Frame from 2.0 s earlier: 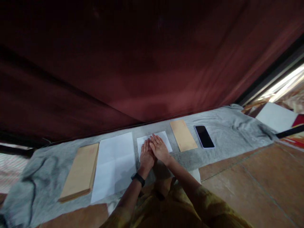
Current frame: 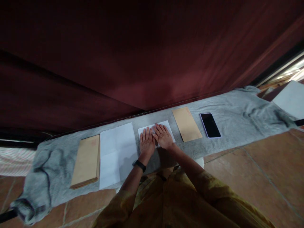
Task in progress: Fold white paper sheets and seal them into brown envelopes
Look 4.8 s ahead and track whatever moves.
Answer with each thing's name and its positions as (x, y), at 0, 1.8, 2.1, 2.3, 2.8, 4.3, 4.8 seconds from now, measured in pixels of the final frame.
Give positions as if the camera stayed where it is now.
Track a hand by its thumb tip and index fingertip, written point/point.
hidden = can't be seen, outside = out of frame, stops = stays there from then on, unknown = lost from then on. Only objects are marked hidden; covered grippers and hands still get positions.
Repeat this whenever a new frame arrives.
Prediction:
folded white paper sheet: (156, 135) (154, 138) (153, 138) (153, 138) (156, 138) (157, 145) (156, 144)
right hand: (154, 135)/(153, 128) (161, 149)/(161, 138) (165, 143)/(166, 136) (163, 142)/(163, 135) unknown

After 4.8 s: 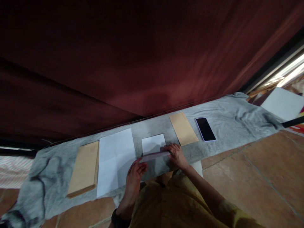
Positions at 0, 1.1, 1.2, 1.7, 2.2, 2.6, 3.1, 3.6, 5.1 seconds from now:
left hand: (140, 163)/(141, 160) (146, 157)/(145, 161) (146, 157)/(145, 161) (145, 158)/(144, 159) (154, 157)/(154, 150) (158, 159)/(158, 148) (155, 161)/(154, 150) (152, 163)/(147, 153) (155, 154)/(150, 145)
right hand: (167, 152)/(164, 151) (166, 148)/(166, 142) (166, 148)/(165, 142) (165, 149)/(165, 142) (165, 150)/(163, 143) (159, 152)/(158, 145) (154, 155)/(155, 145) (160, 154)/(160, 144) (163, 153)/(161, 144)

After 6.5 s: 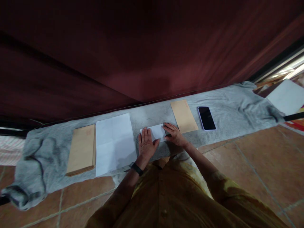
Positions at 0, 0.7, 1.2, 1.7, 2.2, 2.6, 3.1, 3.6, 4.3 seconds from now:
folded white paper sheet: (154, 134) (154, 134) (154, 133) (154, 134) (153, 135) (153, 135) (155, 132) (160, 137) (156, 133)
left hand: (158, 139)/(149, 129) (158, 139)/(149, 129) (158, 139)/(149, 130) (163, 138)/(152, 128) (150, 142)/(145, 133) (148, 144)/(146, 136) (151, 140)/(150, 133) (152, 140)/(152, 138) (145, 133)/(142, 126)
right hand: (164, 138)/(162, 128) (163, 126)/(161, 120) (163, 138)/(165, 125) (167, 136)/(165, 126) (167, 136)/(165, 128) (164, 129)/(164, 125) (163, 129)/(163, 129) (160, 146)/(155, 140) (156, 148)/(153, 140)

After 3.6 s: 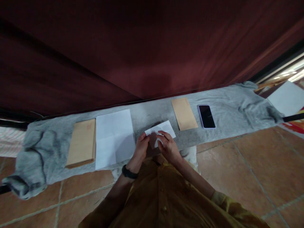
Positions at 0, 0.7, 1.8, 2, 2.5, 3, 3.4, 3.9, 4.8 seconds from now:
left hand: (151, 136)/(152, 134) (145, 129)/(142, 123) (155, 150)/(150, 139) (155, 146)/(150, 135) (154, 134)/(148, 125) (152, 136)/(149, 126) (151, 141)/(146, 131) (151, 144)/(147, 134) (160, 147)/(156, 136)
right hand: (159, 141)/(155, 136) (155, 144)/(153, 136) (164, 145)/(162, 135) (165, 145)/(163, 135) (165, 144)/(163, 135) (155, 136)/(153, 129) (160, 135)/(160, 126) (163, 133)/(163, 124) (166, 132)/(163, 125)

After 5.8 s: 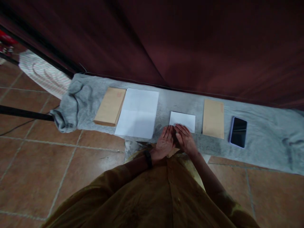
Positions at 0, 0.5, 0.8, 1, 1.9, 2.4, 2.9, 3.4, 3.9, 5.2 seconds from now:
left hand: (176, 143)/(174, 131) (176, 142)/(175, 130) (175, 143)/(173, 130) (175, 143)/(173, 130) (174, 140)/(173, 128) (173, 140)/(172, 129) (180, 132)/(176, 121) (179, 130)/(175, 119) (175, 142)/(172, 131) (176, 139)/(176, 128)
right hand: (177, 135)/(174, 128) (172, 127)/(170, 120) (175, 127)/(175, 119) (179, 130)/(179, 122) (182, 138)/(182, 129) (185, 139)/(185, 130) (185, 140)/(185, 131) (184, 140)/(185, 131) (185, 139)/(185, 130) (178, 125)/(178, 117)

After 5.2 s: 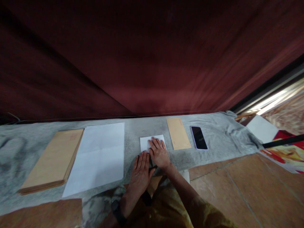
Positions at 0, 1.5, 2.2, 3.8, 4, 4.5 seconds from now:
brown envelope: (55, 156) (55, 156) (57, 155) hidden (98, 158) (110, 159)
left hand: (152, 167)/(149, 155) (150, 170)/(148, 156) (63, 171)/(39, 171) unknown
right hand: (150, 150)/(149, 142) (167, 139)/(164, 139) (152, 156)/(152, 146) (153, 154)/(151, 146) (150, 153)/(148, 147) (134, 158)/(132, 159)

